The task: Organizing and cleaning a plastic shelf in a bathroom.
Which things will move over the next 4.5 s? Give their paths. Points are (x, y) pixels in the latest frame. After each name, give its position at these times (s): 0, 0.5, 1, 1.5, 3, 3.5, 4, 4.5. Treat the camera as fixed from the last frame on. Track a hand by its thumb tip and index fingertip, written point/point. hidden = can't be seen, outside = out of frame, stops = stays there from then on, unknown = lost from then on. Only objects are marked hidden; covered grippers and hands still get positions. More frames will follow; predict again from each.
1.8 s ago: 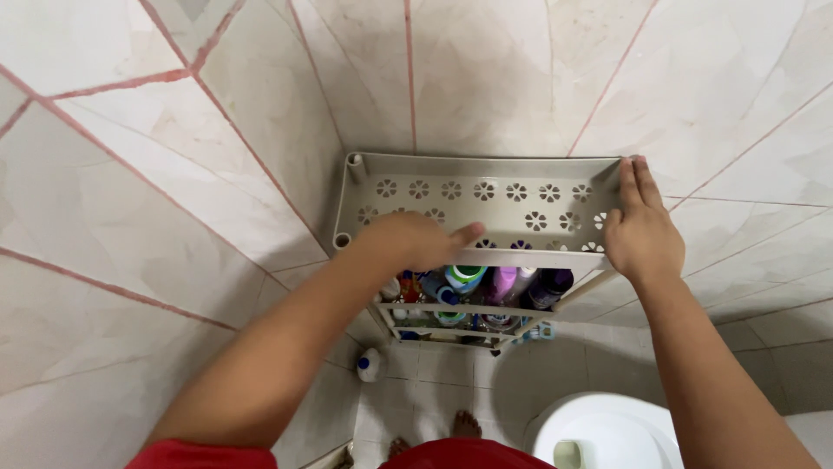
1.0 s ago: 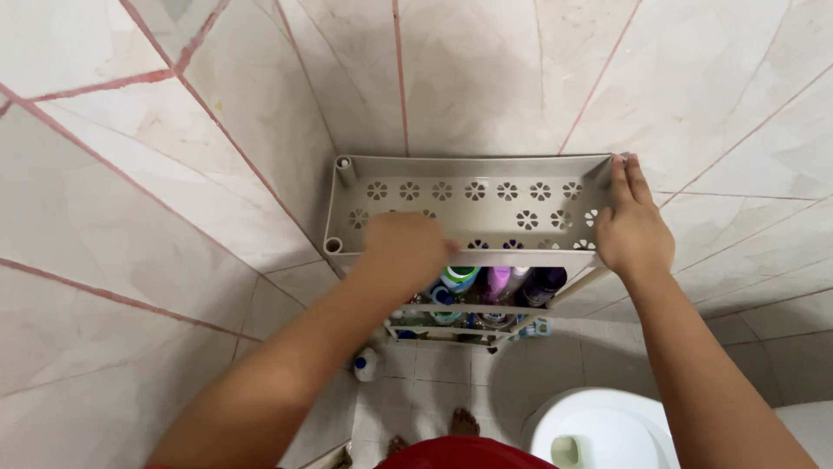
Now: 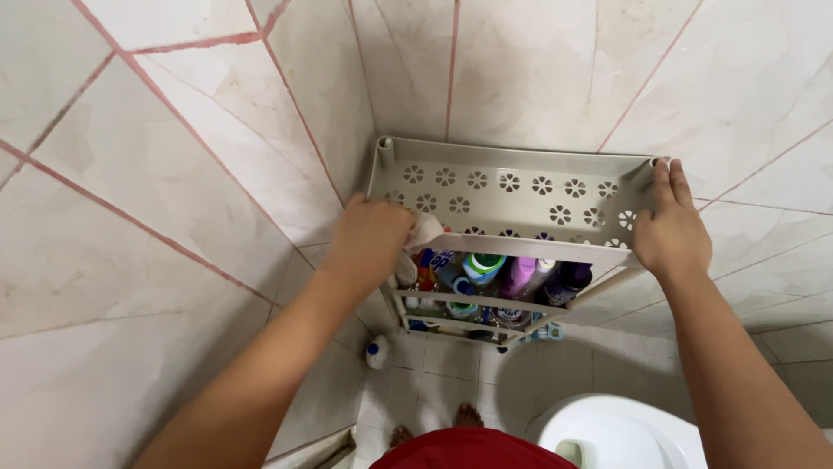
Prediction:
white cleaning wipe: (423, 231) (624, 244) (447, 170) (555, 186) (460, 184) (498, 183) (555, 186) (471, 184)
left hand: (403, 232)/(402, 235) (593, 260)/(602, 258) (446, 182)/(437, 192) (621, 222)/(584, 200) (536, 218)/(485, 192) (559, 205)/(517, 183) (638, 223)/(580, 193) (522, 207)/(477, 183)
right hand: (652, 215)/(665, 158) (647, 216)/(666, 157) (649, 215)/(669, 158) (646, 217)/(669, 157) (641, 222)/(670, 162) (643, 220)/(671, 160) (632, 217)/(671, 159) (641, 218)/(672, 160)

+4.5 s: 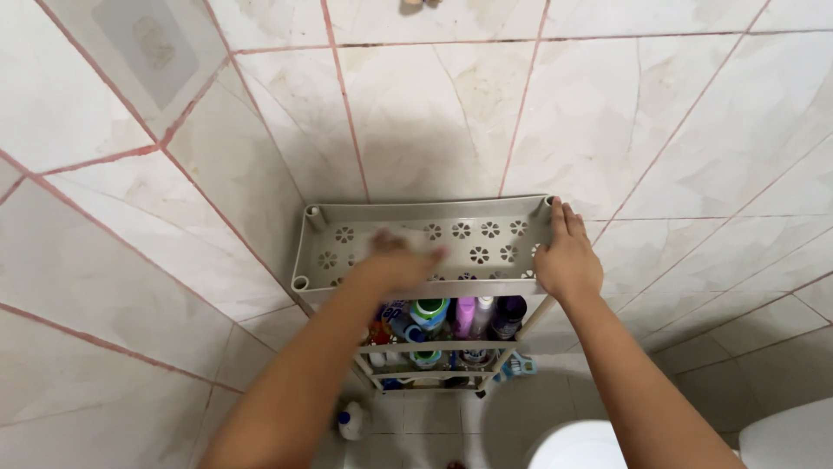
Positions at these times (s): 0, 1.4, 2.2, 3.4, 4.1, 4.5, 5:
white cleaning wipe: (398, 240) (387, 248) (510, 186) outside outside outside outside
left hand: (445, 254)/(407, 238) (443, 251)/(411, 254) (490, 189)/(483, 178) (826, 408)/outside (827, 350)/outside outside outside
right hand: (548, 248)/(561, 195) (559, 257)/(566, 198) (593, 254)/(601, 212) outside outside outside outside

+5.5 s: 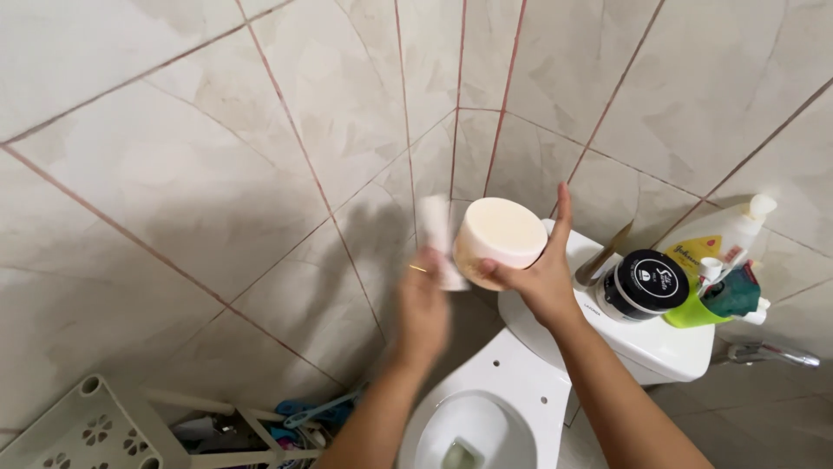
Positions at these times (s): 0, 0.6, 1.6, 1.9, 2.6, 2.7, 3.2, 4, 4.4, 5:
white cleaning wipe: (436, 241) (520, 238) (451, 204) (486, 227) (527, 229) (546, 237) (449, 222) (434, 226) (453, 226) (445, 216)
cream jar with orange label: (500, 242) (514, 255) (488, 254) (510, 232) (517, 260) (510, 258) (477, 250) (483, 251) (474, 286) (474, 263)
left hand: (438, 264)/(441, 249) (528, 273)/(515, 210) (438, 215)/(462, 222) (489, 253)/(467, 201) (537, 250)/(518, 210) (543, 263)/(538, 226) (462, 221)/(464, 231) (444, 229)/(461, 224) (467, 230)/(471, 249) (441, 218)/(465, 217)
right hand: (490, 262)/(571, 189) (477, 287)/(556, 188) (471, 284)/(530, 198) (493, 245)/(548, 198) (481, 276)/(546, 196) (488, 266)/(556, 195) (502, 251)/(546, 202) (493, 253)/(499, 245) (471, 260)/(472, 256) (506, 237)/(468, 246)

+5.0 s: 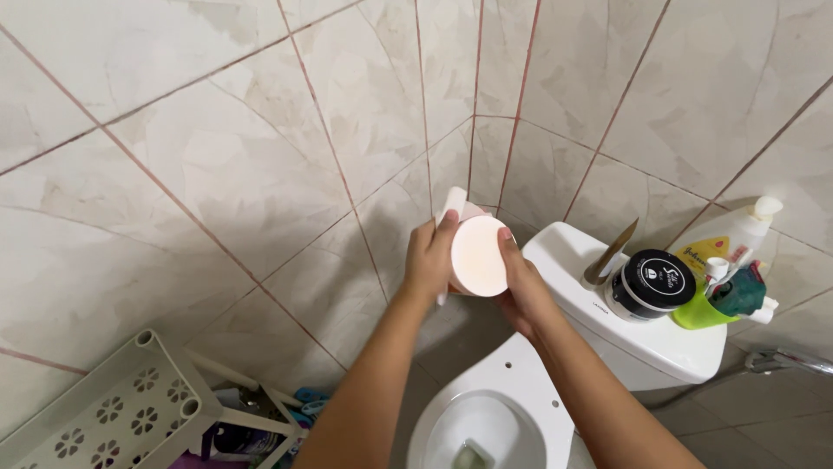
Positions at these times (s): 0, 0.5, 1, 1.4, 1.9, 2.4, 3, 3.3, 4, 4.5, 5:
white cleaning wipe: (453, 210) (465, 299) (445, 269) (446, 250) (380, 315) outside outside outside outside (327, 319) (521, 282)
cream jar with orange label: (480, 255) (484, 252) (489, 245) (513, 238) (452, 245) (157, 388) outside outside outside stops
left hand: (448, 210)/(472, 212) (434, 230)/(455, 236) (425, 227)/(447, 227) (411, 222)/(445, 216) (370, 268)/(378, 298) outside outside outside outside (318, 247)/(344, 258) (526, 266)/(519, 249)
right hand: (511, 232)/(477, 243) (512, 235)/(501, 233) (513, 233)/(513, 233) (559, 216)/(515, 221) (489, 211)/(455, 223) (147, 330)/(177, 340) outside/(43, 382) outside/(47, 352) outside (386, 246)/(382, 242) (648, 305)/(646, 301)

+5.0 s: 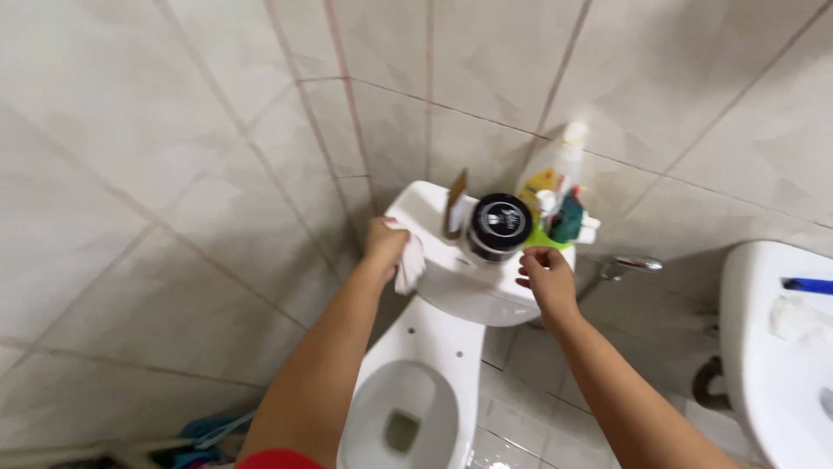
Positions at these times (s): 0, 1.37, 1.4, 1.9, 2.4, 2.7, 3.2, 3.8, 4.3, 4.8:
white cleaning wipe: (409, 258) (422, 229) stops
black-lidded jar: (498, 227) (515, 213) (515, 213) (515, 245) (483, 254) (316, 263) outside outside outside outside
left hand: (410, 240)/(401, 222) (533, 229)/(509, 184) (536, 231)/(510, 184) (526, 278)/(513, 216) (490, 298)/(488, 216) (356, 300)/(318, 190) unknown
right hand: (527, 256)/(526, 251) (530, 231)/(511, 242) (532, 232)/(510, 243) (533, 264)/(499, 258) (511, 257)/(469, 262) (376, 232)/(321, 265) outside outside outside outside

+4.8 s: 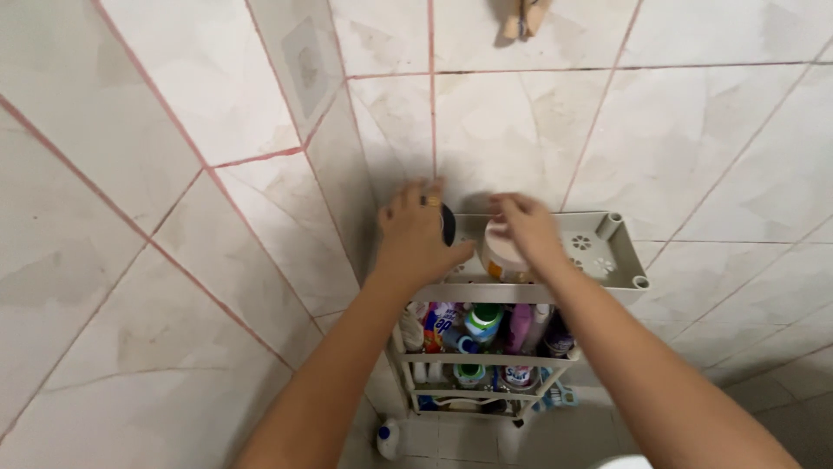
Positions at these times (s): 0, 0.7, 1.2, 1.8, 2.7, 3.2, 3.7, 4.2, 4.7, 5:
cream jar with orange label: (505, 250) (486, 250) (482, 246) (482, 246) (482, 246) (482, 246) (482, 246) (485, 246) (501, 246) (499, 246)
black-lidded jar: (440, 227) (425, 236) stops
brown tube with white label: outside outside outside outside outside outside (619, 111) (458, 154) (468, 180) (470, 192)
left hand: (469, 253)/(437, 179) (466, 275)/(464, 217) (645, 234)/(659, 188) outside outside outside (658, 65)/(651, 52) (449, 122)/(444, 115) (456, 148)/(457, 139) (458, 163)/(457, 154)
right hand: (502, 203)/(492, 200) (495, 241)/(503, 231) (670, 218)/(668, 201) outside outside outside (692, 80)/(697, 49) (470, 265)/(469, 217) (487, 269)/(501, 212) (482, 271)/(495, 213)

